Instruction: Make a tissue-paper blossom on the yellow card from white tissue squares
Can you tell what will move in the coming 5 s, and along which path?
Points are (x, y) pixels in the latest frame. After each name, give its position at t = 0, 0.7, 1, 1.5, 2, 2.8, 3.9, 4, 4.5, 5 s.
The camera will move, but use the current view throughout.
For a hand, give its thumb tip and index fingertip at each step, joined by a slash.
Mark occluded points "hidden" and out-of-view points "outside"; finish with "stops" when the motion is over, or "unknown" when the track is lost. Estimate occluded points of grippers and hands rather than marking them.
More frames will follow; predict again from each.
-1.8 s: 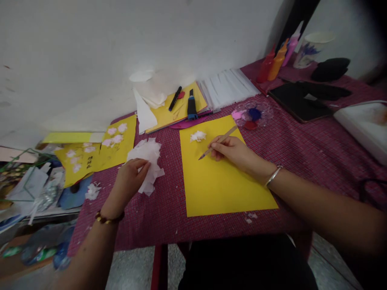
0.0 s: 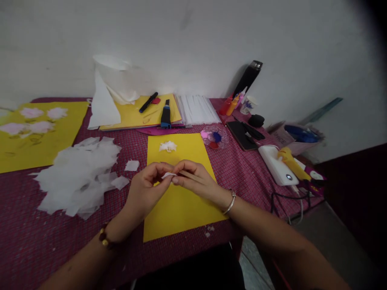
thin wooden paintbrush: (187, 176) (190, 164) (189, 168) (188, 168) (184, 176) (185, 175) stops
white tissue square: (169, 175) (172, 173) (169, 173) (174, 169) (178, 181) (177, 176) (172, 178) (172, 178) (173, 174) (170, 175)
left hand: (173, 177)/(173, 173) (163, 176)/(166, 177) (159, 182)/(168, 182) (157, 169)/(157, 173) (179, 184)/(173, 182) (175, 182)/(170, 180) (174, 180)/(176, 183) (173, 180)/(177, 184) (172, 178)/(169, 177) (169, 178)/(169, 174)
right hand: (172, 183)/(175, 177) (180, 166)/(183, 166) (178, 169)/(178, 178) (178, 172)/(181, 177) (174, 180)/(177, 186) (177, 177)/(179, 182) (174, 179)/(175, 179) (175, 180)/(176, 180) (176, 176)/(178, 177) (174, 175)/(177, 176)

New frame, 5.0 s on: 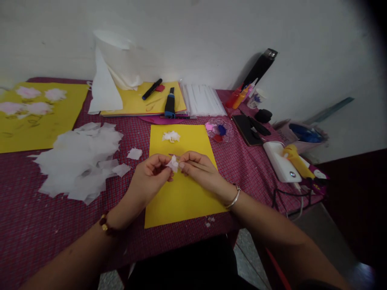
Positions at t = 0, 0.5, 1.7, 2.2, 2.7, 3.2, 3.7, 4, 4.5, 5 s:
thin wooden paintbrush: (190, 164) (190, 167) (201, 162) (198, 155) (202, 155) (194, 154) (206, 142) (207, 141) (203, 131) (193, 139)
white tissue square: (173, 164) (172, 164) (167, 162) (165, 162) (169, 167) (177, 163) (184, 147) (184, 145) (175, 136) (174, 136)
left hand: (172, 168)/(172, 164) (172, 158)/(175, 176) (167, 159)/(168, 163) (167, 162)/(169, 159) (174, 166)/(171, 170) (173, 177)/(189, 173) (171, 135)/(175, 141) (173, 138)/(172, 142) (171, 136)/(173, 137) (170, 134)/(172, 136)
right hand: (178, 165)/(180, 166) (180, 169)/(179, 172) (189, 163)/(186, 165) (194, 150)/(182, 155) (194, 157)/(189, 156) (190, 146)/(190, 156) (207, 136)/(205, 140) (206, 135)/(204, 139) (196, 128)/(194, 133) (187, 138)/(182, 140)

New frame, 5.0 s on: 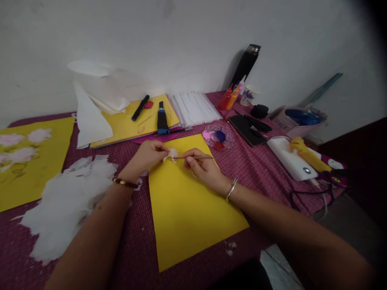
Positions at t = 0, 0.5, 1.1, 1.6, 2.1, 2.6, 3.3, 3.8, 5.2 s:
thin wooden paintbrush: (193, 157) (188, 156) (174, 130) (187, 143) (187, 141) (197, 139) (196, 158) (215, 159) (212, 167)
white tissue square: hidden hidden hidden hidden hidden hidden (134, 185) (166, 170) (180, 185)
left hand: (168, 154)/(171, 155) (167, 154)/(170, 154) (166, 143)/(167, 150) (166, 144)/(167, 149) (168, 146)/(169, 151) (168, 146)/(168, 151) (136, 188)/(132, 187) (169, 174)/(162, 170) (177, 184)/(177, 177)
right hand: (187, 158)/(182, 159) (182, 157)/(177, 159) (169, 134)/(170, 140) (180, 143)/(181, 149) (183, 137)/(183, 142) (199, 133)/(196, 136) (194, 151)/(194, 157) (208, 157)/(202, 159) (202, 164)/(194, 172)

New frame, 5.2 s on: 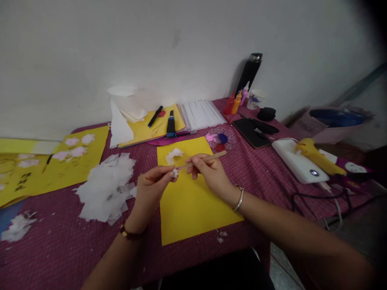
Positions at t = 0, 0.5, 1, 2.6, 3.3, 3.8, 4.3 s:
thin wooden paintbrush: (202, 160) (196, 159) (203, 150) (202, 143) (202, 146) (189, 149) (181, 149)
white tissue square: (175, 172) (173, 170) (183, 154) (180, 153) hidden hidden hidden
white tissue square: hidden hidden (170, 162) (173, 163) (155, 167) (158, 169) (159, 168)
left hand: (175, 173)/(176, 169) (173, 172)/(173, 171) (170, 164)/(170, 163) (167, 163)/(167, 159) (155, 171)/(148, 172) (160, 170)/(160, 169) (160, 170)/(159, 165)
right hand: (192, 157)/(188, 164) (191, 158)/(191, 162) (196, 150)/(197, 151) (194, 141)/(195, 145) (197, 145)/(196, 148) (184, 149)/(183, 153) (177, 151)/(178, 153)

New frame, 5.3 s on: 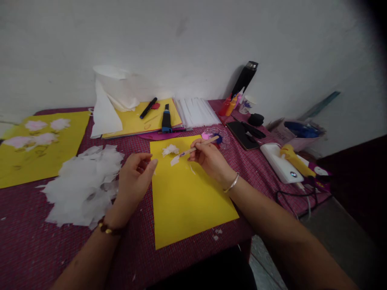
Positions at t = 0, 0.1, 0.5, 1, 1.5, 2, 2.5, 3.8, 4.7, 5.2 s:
thin wooden paintbrush: (199, 147) (202, 147) (198, 153) (205, 146) (197, 143) (193, 142) (201, 136) (188, 141) stops
white tissue square: (175, 160) (174, 162) (170, 167) (166, 165) (156, 131) (161, 148) (173, 149) stops
left hand: (157, 162)/(154, 159) (168, 169)/(163, 162) (165, 166)/(163, 171) (164, 163)/(160, 167) (157, 135)/(152, 134) (159, 149)/(156, 148) (171, 151)/(168, 153) (171, 153)/(174, 153) (172, 149)/(171, 151) (173, 151)/(172, 149)
right hand: (195, 144)/(194, 147) (195, 145)/(194, 148) (192, 153)/(190, 156) (200, 144)/(196, 147) (189, 143)/(189, 147) (186, 140)/(185, 142) (195, 134)/(193, 139) (182, 141)/(182, 145) (186, 140)/(186, 145) (183, 141)/(181, 145)

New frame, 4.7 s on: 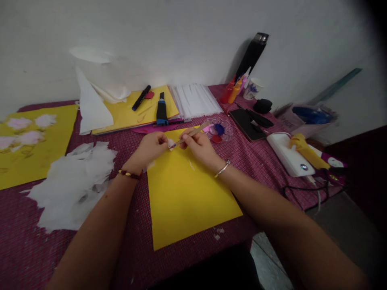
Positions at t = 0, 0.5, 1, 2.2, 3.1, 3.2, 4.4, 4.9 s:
thin wooden paintbrush: (188, 136) (186, 135) (189, 136) (180, 161) (184, 153) (184, 153) (184, 142) (174, 136)
white tissue square: (149, 165) (149, 165) (149, 165) (149, 163) (150, 169) (153, 168) (168, 148) (167, 146)
left hand: (168, 144)/(167, 146) (169, 146)/(168, 143) (158, 141)/(160, 136) (155, 167)/(149, 166) (153, 164)/(152, 162) (155, 164)/(153, 163) (161, 172)/(163, 175) (162, 173)/(163, 175)
right hand: (182, 133)/(182, 139) (180, 135)/(178, 139) (182, 134)/(181, 139) (173, 163)/(167, 165) (174, 155)/(173, 155) (175, 153)/(174, 156) (178, 141)/(178, 145) (168, 138)/(168, 141)

